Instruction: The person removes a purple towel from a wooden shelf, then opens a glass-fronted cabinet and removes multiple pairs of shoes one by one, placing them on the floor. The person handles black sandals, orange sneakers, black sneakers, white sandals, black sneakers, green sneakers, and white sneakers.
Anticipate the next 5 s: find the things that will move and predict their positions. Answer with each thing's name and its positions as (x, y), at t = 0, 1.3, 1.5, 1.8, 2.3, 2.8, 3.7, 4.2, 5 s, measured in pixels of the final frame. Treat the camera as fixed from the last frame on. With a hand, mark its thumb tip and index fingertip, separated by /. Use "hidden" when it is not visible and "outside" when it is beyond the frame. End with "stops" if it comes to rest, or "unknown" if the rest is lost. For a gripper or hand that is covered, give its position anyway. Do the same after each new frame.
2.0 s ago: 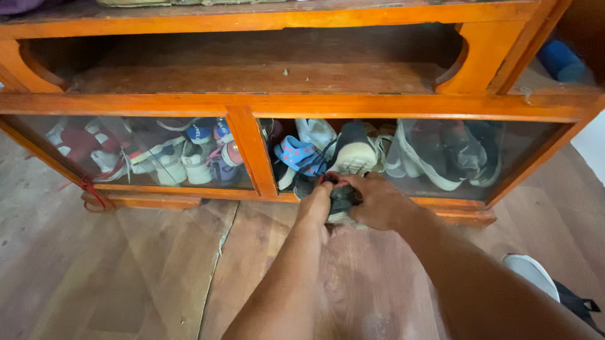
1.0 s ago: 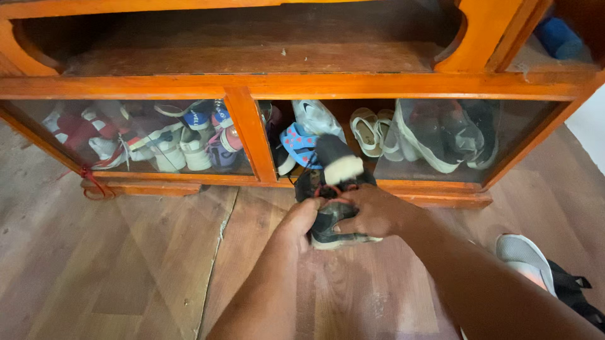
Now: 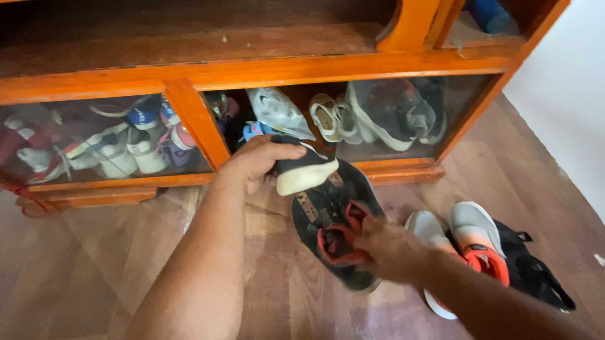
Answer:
pair of black shoes with red lining: (336, 225) (439, 225) stops
black Nike sneaker with white swoosh: (302, 165) (327, 193) (307, 190) (274, 155) (281, 129) (292, 133) (298, 176) (303, 202) (317, 199)
black Nike sneaker with white swoosh: (223, 151) (223, 151) (223, 151) (223, 151) (230, 117) (232, 119) (251, 185) (256, 183) (264, 205)
left hand: (301, 150)/(304, 148) (344, 210)/(334, 197) (326, 197)/(315, 191) (263, 160)/(255, 146) (253, 155)/(235, 131) (255, 159)/(243, 152) (293, 210)/(284, 197) (296, 205)/(288, 174) (308, 216)/(300, 187)
right hand: (361, 271)/(353, 249) (334, 232)/(330, 180) (312, 225)/(317, 190) (296, 200)/(304, 171) (302, 188)/(312, 162) (309, 188)/(318, 164) (303, 208)/(309, 191) (300, 208)/(292, 168) (315, 220)/(308, 206)

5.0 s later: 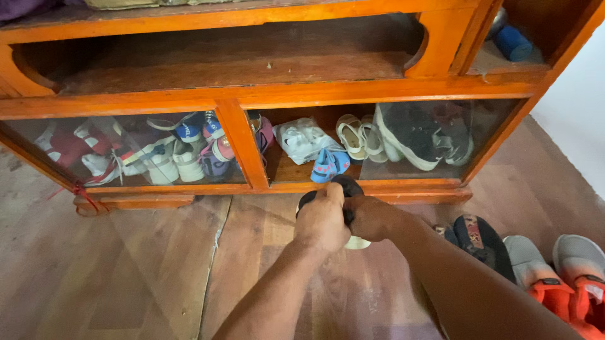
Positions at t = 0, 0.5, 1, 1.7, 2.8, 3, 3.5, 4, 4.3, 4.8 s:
black Nike sneaker with white swoosh: (352, 208) (365, 229) (414, 252) (408, 242) stops
black Nike sneaker with white swoosh: (308, 203) (334, 255) (383, 274) (373, 250) stops
white strappy sandal: (351, 137) (351, 137) (351, 137) (351, 137) (341, 129) (343, 128) (335, 138) (312, 133) (295, 152) (309, 166)
white strappy sandal: (373, 139) (373, 139) (373, 139) (373, 139) (362, 132) (363, 131) (344, 129) (321, 126) (317, 154) (345, 160)
left hand: (339, 226)/(334, 198) (347, 228)/(350, 216) (343, 200)/(336, 180) (305, 184)/(304, 150) (284, 179)/(281, 153) (285, 183)/(281, 157) (290, 195)/(284, 171) (290, 193)/(279, 177) (286, 167)/(290, 182) (315, 174)/(322, 171)
right hand: (345, 231)/(339, 217) (350, 256)/(343, 233) (412, 307)/(407, 289) (324, 173)/(339, 141) (329, 161)/(351, 134) (329, 160)/(347, 137) (337, 170)/(338, 170) (315, 153)/(314, 147) (299, 173)/(299, 172) (343, 174)/(353, 162)

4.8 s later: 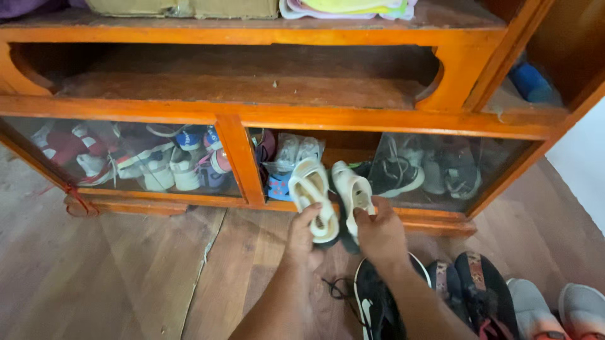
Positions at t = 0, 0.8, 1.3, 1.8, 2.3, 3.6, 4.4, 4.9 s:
white strappy sandal: (313, 198) (303, 208) (322, 266) (309, 296) (342, 294) (387, 289) stops
white strappy sandal: (354, 196) (340, 205) (363, 258) (344, 290) (377, 291) (419, 294) stops
sliding glass cabinet door: (446, 172) (446, 172) (446, 172) (446, 172) (446, 172) (430, 172) (360, 167) (346, 162)
left hand: (319, 205)/(327, 202) (304, 221)/(316, 214) (329, 285)/(332, 276) (309, 302)/(311, 301) (348, 328)/(350, 312) (390, 143)/(379, 136) (317, 131)/(312, 128) (325, 167)/(298, 157)
right hand: (351, 210)/(362, 197) (340, 222)/(379, 205) (363, 279)/(364, 264) (344, 310)/(351, 295) (374, 318)/(399, 297) (425, 193)/(436, 178) (415, 179)/(432, 159) (386, 165)/(415, 147)

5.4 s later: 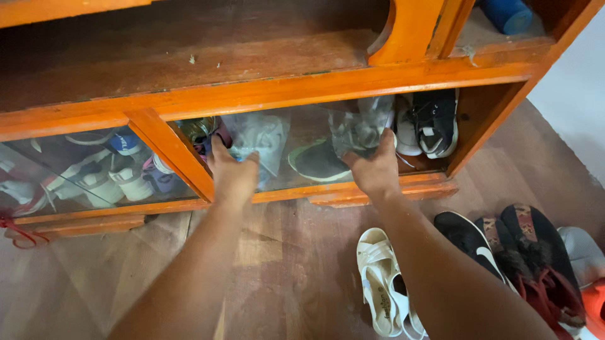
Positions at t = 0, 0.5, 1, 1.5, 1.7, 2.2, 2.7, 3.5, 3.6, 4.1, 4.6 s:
sliding glass cabinet door: (310, 146) (307, 145) (300, 141) (301, 144) (301, 143) (268, 141) (263, 144) (266, 160) stops
black sneaker with white heel trim: (336, 158) (336, 158) (336, 158) (336, 158) (336, 158) (336, 158) (342, 152) (370, 155) (373, 169) (360, 198) (369, 194)
left hand: (255, 150)/(211, 129) (233, 133)/(238, 136) (237, 166)/(243, 174) (242, 173)/(249, 169) (255, 172)/(249, 165) (280, 167)/(260, 154) (303, 168)/(284, 148) (367, 195)/(342, 172) (369, 186)/(349, 179) (354, 207)/(358, 196) (365, 209)/(363, 193)
right hand: (341, 150)/(365, 126) (346, 157)/(371, 132) (345, 157)/(360, 133) (340, 159)/(344, 137) (336, 159)/(348, 139) (308, 160)/(344, 132) (362, 178)/(361, 144) (385, 184)/(395, 163) (388, 188)/(401, 172) (403, 173)/(402, 155) (425, 179)/(413, 164)

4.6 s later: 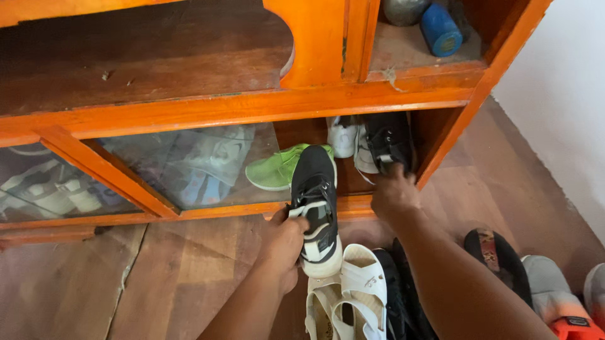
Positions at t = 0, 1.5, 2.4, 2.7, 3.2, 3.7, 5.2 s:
white strappy sandal: (363, 293) (363, 293) (363, 293) (363, 293) (363, 293) (442, 263) (503, 265)
black sneaker with white heel trim: (316, 210) (232, 285) (274, 279) (301, 281) (371, 320) (374, 316) (379, 292)
black sneaker with white heel trim: (389, 144) (267, 294) (310, 276) (336, 273) outside (413, 275) (413, 275)
lime green sneaker: (277, 169) (277, 169) (277, 169) (277, 169) (277, 169) (277, 169) (288, 158)
left hand: (305, 226)/(308, 208) (212, 315)/(220, 299) (280, 312)/(269, 288) (314, 311)/(299, 293) (363, 321)/(362, 304) outside/(358, 300) (280, 237)/(276, 191)
right hand: (383, 196)/(373, 180) outside/(234, 338) outside outside outside (443, 311)/(446, 245) (327, 175)/(320, 143)

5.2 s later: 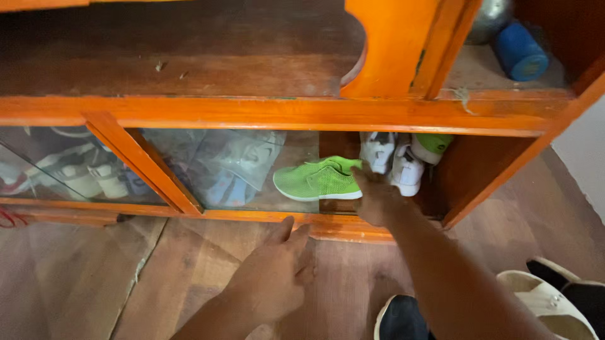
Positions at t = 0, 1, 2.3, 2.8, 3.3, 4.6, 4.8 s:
lime green sneaker: (319, 179) (391, 161) (357, 251) (373, 273) (341, 281) outside outside
lime green sneaker: (431, 146) hidden (418, 214) (435, 272) (402, 290) outside outside
left hand: (308, 277)/(306, 220) (354, 254)/(345, 206) (353, 254)/(352, 255) (350, 291)/(370, 285) (323, 314)/(342, 303) outside/(281, 339) outside/(295, 325)
right hand: (358, 202)/(354, 165) (401, 165)/(405, 143) (379, 284)/(394, 275) (420, 330)/(421, 292) outside/(357, 316) outside outside

